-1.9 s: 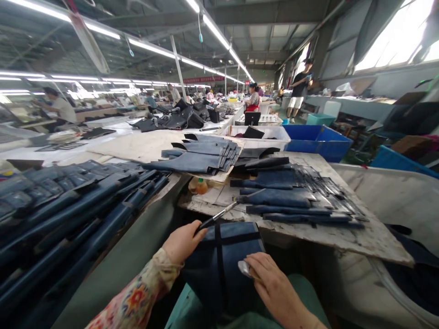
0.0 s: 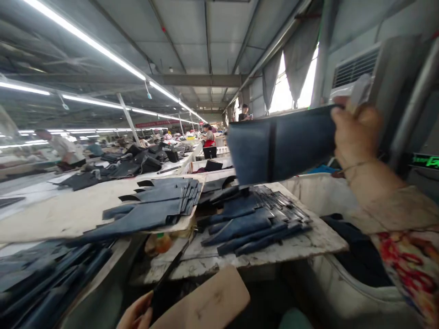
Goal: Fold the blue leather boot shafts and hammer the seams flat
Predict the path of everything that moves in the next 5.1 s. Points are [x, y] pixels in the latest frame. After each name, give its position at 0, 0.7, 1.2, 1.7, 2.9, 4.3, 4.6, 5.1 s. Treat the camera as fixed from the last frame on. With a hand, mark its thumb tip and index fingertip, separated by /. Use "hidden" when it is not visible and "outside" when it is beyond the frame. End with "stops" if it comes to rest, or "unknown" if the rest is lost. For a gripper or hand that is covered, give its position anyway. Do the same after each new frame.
small white-tipped scraper tool: [357, 96] [213, 308] [201, 324] [203, 309] [154, 237] [145, 253] [126, 259] [165, 253]
blue leather boot shaft: [134, 221] [134, 221] [137, 218] [145, 182] outside outside outside outside
right hand: [332, 112]/[330, 105] [230, 298]/[215, 296] [210, 311]/[205, 311] [213, 303]/[203, 301] [153, 248]/[173, 242] [147, 261]/[164, 258] [126, 273]/[147, 270] [166, 260]/[180, 260]

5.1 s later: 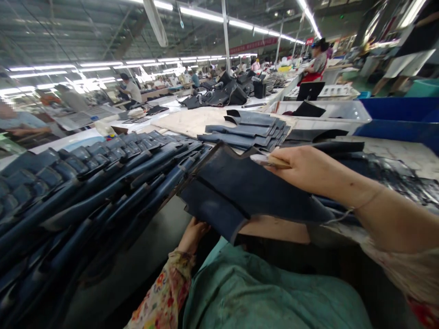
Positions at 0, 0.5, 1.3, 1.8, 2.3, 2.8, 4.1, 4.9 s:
small white-tipped scraper tool: [268, 162] [332, 214] [306, 250] [311, 246] [310, 250] [325, 253] [327, 225] [287, 220]
blue leather boot shaft: [237, 190] [270, 230] [258, 229] [260, 228] [259, 227] [260, 226] [261, 222] [250, 221]
left hand: [209, 224]/[206, 212] [209, 215]/[207, 209] [265, 222]/[274, 210] [267, 223]/[282, 216] [280, 223]/[284, 220] [301, 232]/[309, 226] [311, 233]/[313, 223] [278, 228]/[281, 218]
right hand: [268, 168]/[280, 174] [332, 218]/[325, 216] [313, 247]/[300, 231] [319, 249]/[307, 232] [321, 253]/[307, 234] [332, 259]/[319, 235] [335, 237]/[325, 221] [292, 228]/[286, 218]

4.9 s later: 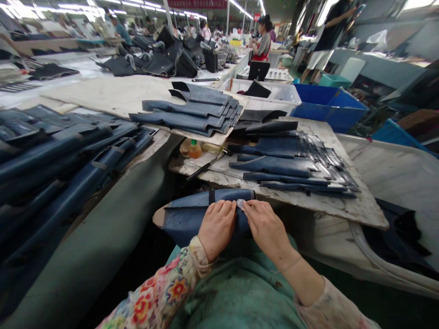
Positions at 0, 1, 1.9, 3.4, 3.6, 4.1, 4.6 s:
small white-tipped scraper tool: [243, 206] [220, 211] [215, 210] [190, 212] [183, 212] [172, 210] [206, 206]
left hand: [235, 216]/[238, 204] [206, 232]/[209, 215] [208, 225]/[212, 212] [180, 224]/[184, 211] [174, 223]/[177, 211] [172, 226]/[169, 211] [175, 223]/[172, 211]
right hand: [247, 213]/[242, 203] [225, 218]/[219, 210] [219, 216]/[214, 209] [195, 216]/[189, 214] [187, 214]/[181, 213] [176, 215]/[171, 212] [211, 212]/[203, 208]

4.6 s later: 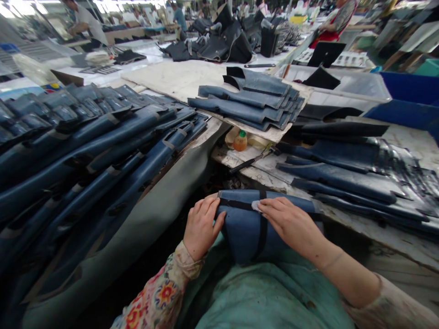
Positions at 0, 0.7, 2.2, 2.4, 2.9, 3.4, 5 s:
black-handled hammer: [249, 163] [249, 163] [256, 161] [239, 196] [236, 215] [232, 213] [246, 226]
small white-tipped scraper tool: [258, 206] [283, 216] [296, 222] [296, 228] [293, 233] [292, 231] [290, 230]
left hand: [224, 214]/[221, 201] [263, 224]/[267, 209] [250, 168]/[242, 169] [230, 212]/[225, 216] [220, 242]/[219, 246] [219, 241]/[221, 238] [237, 247]/[235, 244]
right hand: [264, 215]/[254, 207] [292, 228]/[280, 216] [305, 236]/[294, 220] [305, 242]/[293, 227] [303, 250]/[292, 232] stops

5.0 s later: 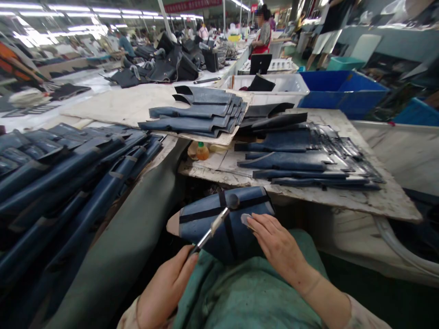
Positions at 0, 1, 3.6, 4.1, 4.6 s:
black-handled hammer: [212, 230] [219, 164] [209, 177] stops
small white-tipped scraper tool: [248, 220] [268, 209] [234, 208] stops
blue leather boot shaft: [180, 126] [180, 126] [181, 120] [183, 123] [212, 72]
left hand: [201, 254]/[204, 252] [213, 172]/[213, 170] [199, 133]/[201, 126] [201, 108]/[202, 109] [185, 39]/[183, 42]
right hand: [260, 232]/[247, 220] [275, 215]/[264, 203] [245, 202]/[238, 203] unknown

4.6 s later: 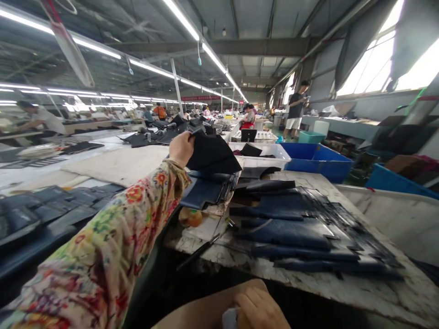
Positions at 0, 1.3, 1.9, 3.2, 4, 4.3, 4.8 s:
small white-tipped scraper tool: [233, 319] [225, 245] [220, 253] [236, 243] outside outside outside
blue leather boot shaft: [211, 154] [151, 316] [136, 328] outside outside outside outside
left hand: [193, 137]/[191, 137] outside outside [165, 324]/[167, 299] outside/[247, 327] outside/[268, 310] outside/[269, 322]
right hand: [244, 310]/[240, 312] [210, 267]/[232, 266] [206, 268]/[230, 271] [234, 250]/[234, 252] outside outside outside

